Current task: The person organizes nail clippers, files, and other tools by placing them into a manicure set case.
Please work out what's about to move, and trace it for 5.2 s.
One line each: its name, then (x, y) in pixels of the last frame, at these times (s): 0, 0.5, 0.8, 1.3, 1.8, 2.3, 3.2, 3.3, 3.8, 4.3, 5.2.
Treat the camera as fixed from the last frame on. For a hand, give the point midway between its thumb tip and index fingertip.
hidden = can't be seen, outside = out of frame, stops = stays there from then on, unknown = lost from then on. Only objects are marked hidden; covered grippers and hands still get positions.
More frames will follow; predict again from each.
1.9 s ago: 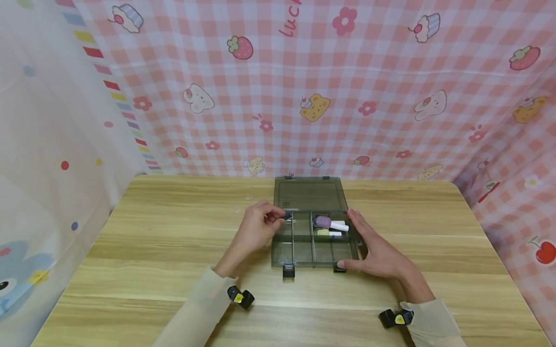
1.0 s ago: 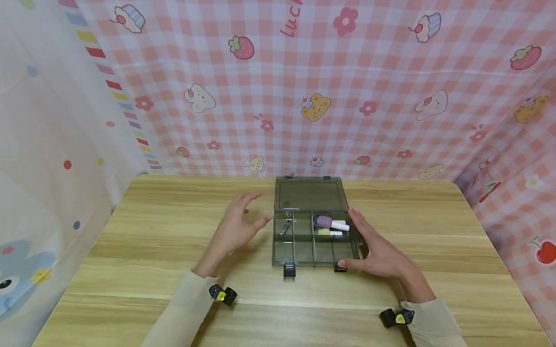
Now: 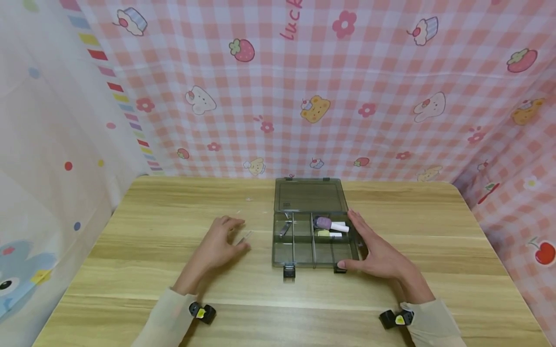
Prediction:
translucent glass nail file: (241, 238) (241, 242) (243, 241) (245, 239) (249, 235) (253, 232) (277, 224) (281, 223) (298, 226) (312, 230) (340, 240)
left hand: (247, 231) (240, 241) (239, 241) (240, 241) (243, 238) (249, 234) (268, 228) (271, 227) (286, 229) (301, 233) (326, 240)

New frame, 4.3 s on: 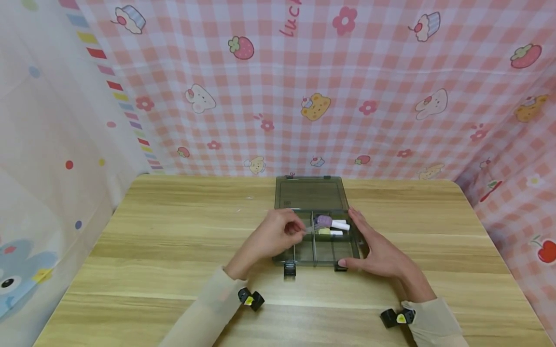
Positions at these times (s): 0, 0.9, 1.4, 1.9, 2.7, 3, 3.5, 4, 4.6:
translucent glass nail file: (313, 228) (340, 239) (343, 240) (332, 252) stops
left hand: (301, 231) (326, 238) (332, 234) (321, 215) (289, 198) (275, 195) (253, 198) (244, 207) (239, 209)

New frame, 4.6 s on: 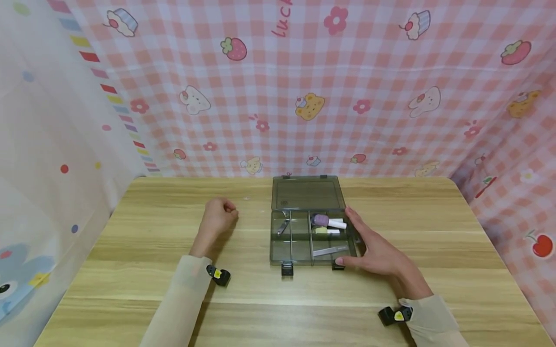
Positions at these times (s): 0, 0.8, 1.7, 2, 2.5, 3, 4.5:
clear artificial nail tip: (236, 211) (236, 212) (235, 211) (236, 210) (238, 209) (238, 210) (255, 213)
left hand: (236, 210) (237, 209) (236, 209) (236, 208) (238, 208) (238, 209) (255, 213)

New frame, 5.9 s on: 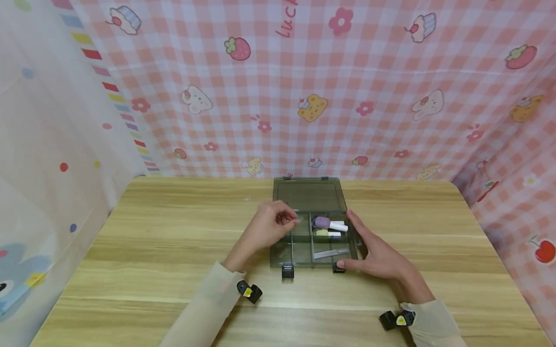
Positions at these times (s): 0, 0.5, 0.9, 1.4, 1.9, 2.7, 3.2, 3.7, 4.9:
clear artificial nail tip: (247, 200) (247, 200) (247, 200) (247, 200) (247, 200) (248, 199) (248, 198) (248, 196) (260, 194)
left hand: (295, 220) (293, 215) (278, 202) (257, 196) (248, 198) (248, 198) (248, 198) (248, 195) (260, 194)

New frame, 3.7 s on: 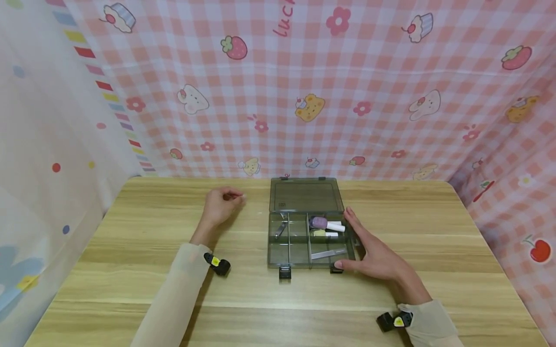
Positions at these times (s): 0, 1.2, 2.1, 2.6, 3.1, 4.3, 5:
clear artificial nail tip: (245, 197) (258, 195) (279, 203) (290, 211) (297, 213) (296, 228) (296, 228)
left hand: (245, 195) (257, 194) (277, 205) (286, 212) (293, 215) (265, 201) (259, 212)

